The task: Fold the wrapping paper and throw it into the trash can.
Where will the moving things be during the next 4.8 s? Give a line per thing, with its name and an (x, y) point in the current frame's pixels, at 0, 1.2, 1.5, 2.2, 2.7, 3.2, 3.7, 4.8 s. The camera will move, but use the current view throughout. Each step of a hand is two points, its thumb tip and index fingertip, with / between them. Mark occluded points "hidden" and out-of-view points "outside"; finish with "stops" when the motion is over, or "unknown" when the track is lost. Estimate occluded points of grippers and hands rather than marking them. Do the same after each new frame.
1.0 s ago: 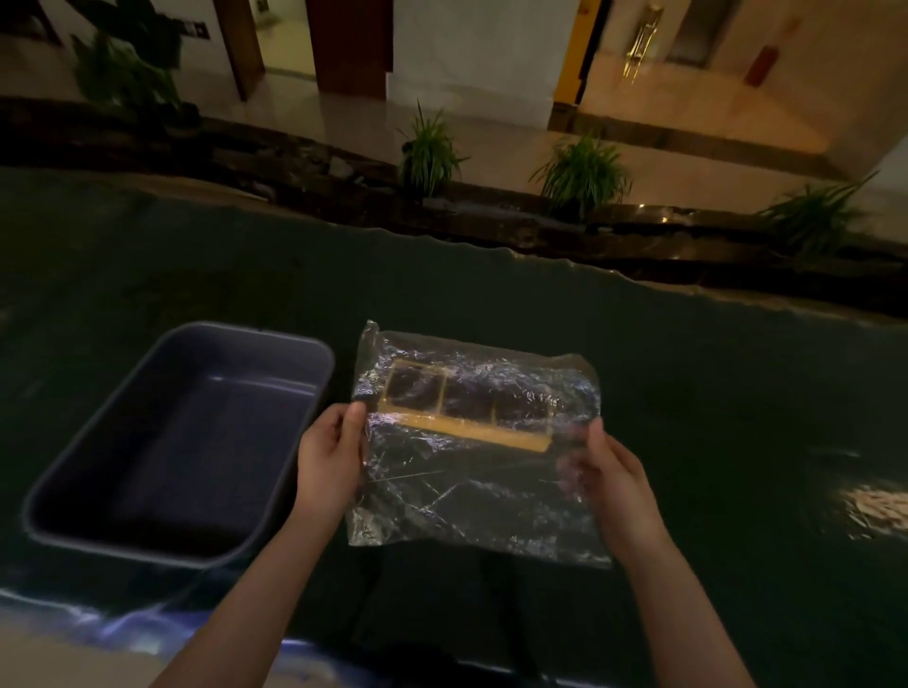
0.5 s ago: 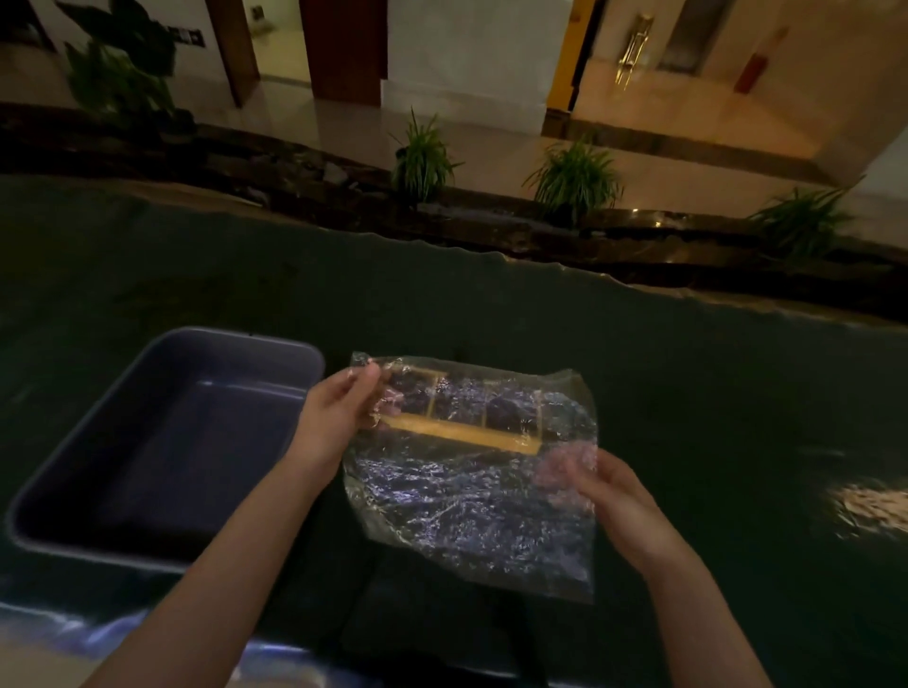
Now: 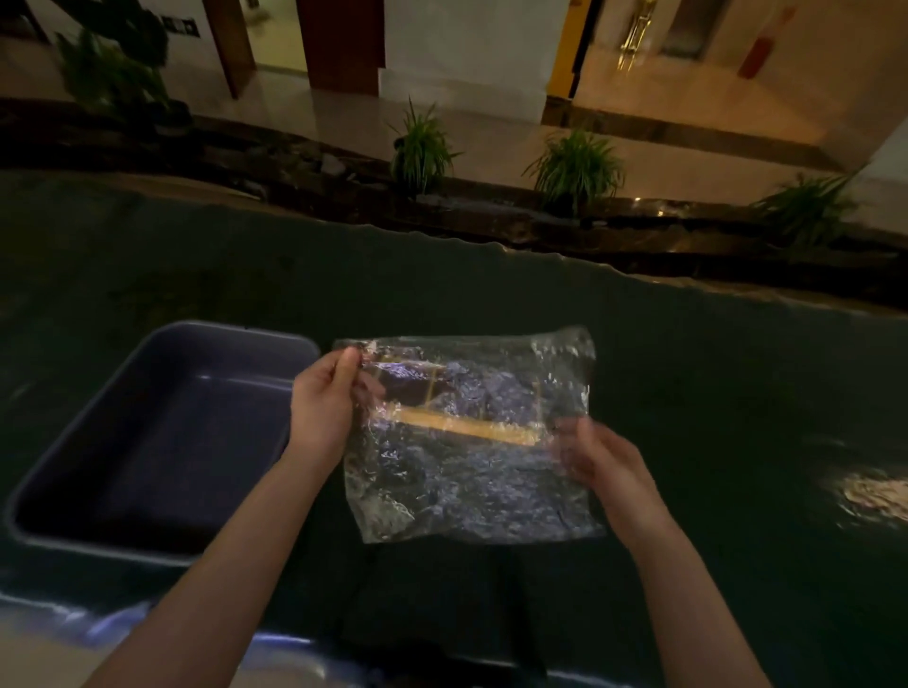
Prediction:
clear plastic wrapping sheet: (471, 440) (503, 451) (499, 454) (490, 414) (475, 442) (480, 394) (476, 455) (562, 429)
left hand: (350, 352)/(373, 367) (374, 385)/(389, 392) (423, 420)/(422, 409) (378, 371)/(388, 373) (447, 350)/(453, 356) (457, 382)/(471, 386) (435, 386)/(455, 381) (515, 443)/(519, 430)
right hand: (573, 420)/(549, 434) (624, 424)/(596, 440) (585, 432)/(598, 390) (588, 420)/(582, 436) (500, 452)/(497, 390) (496, 380)/(495, 387) (548, 394)/(519, 397) (586, 441)/(578, 439)

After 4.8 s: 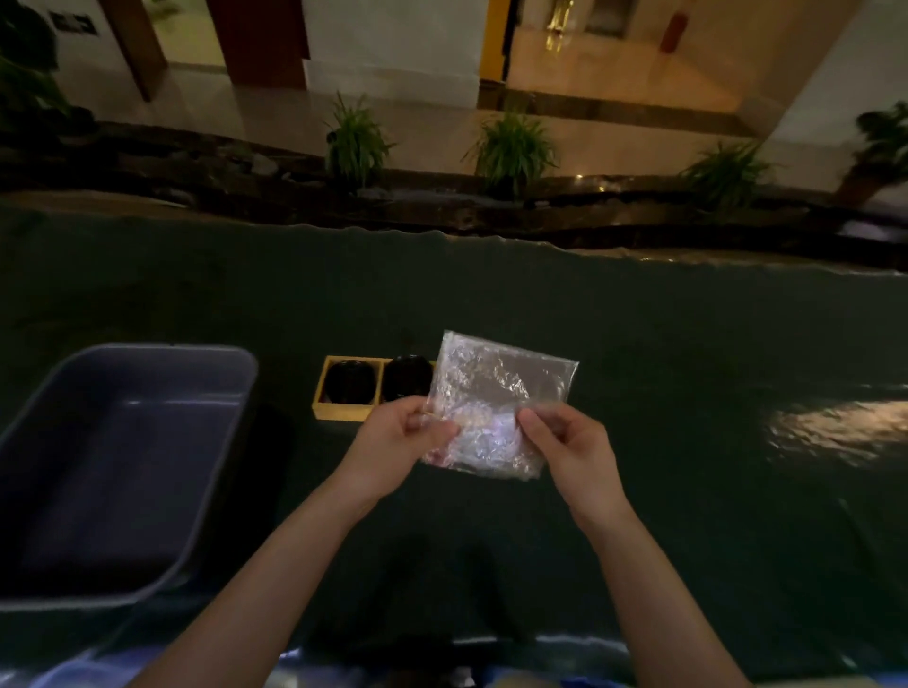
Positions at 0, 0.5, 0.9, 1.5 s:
clear plastic wrapping sheet: (497, 406) (686, 525) outside outside
left hand: (453, 426)/(457, 413) (638, 497)/(637, 514) (697, 652)/(692, 662) outside
right hand: (520, 415)/(512, 414) (714, 562)/(711, 594) outside outside

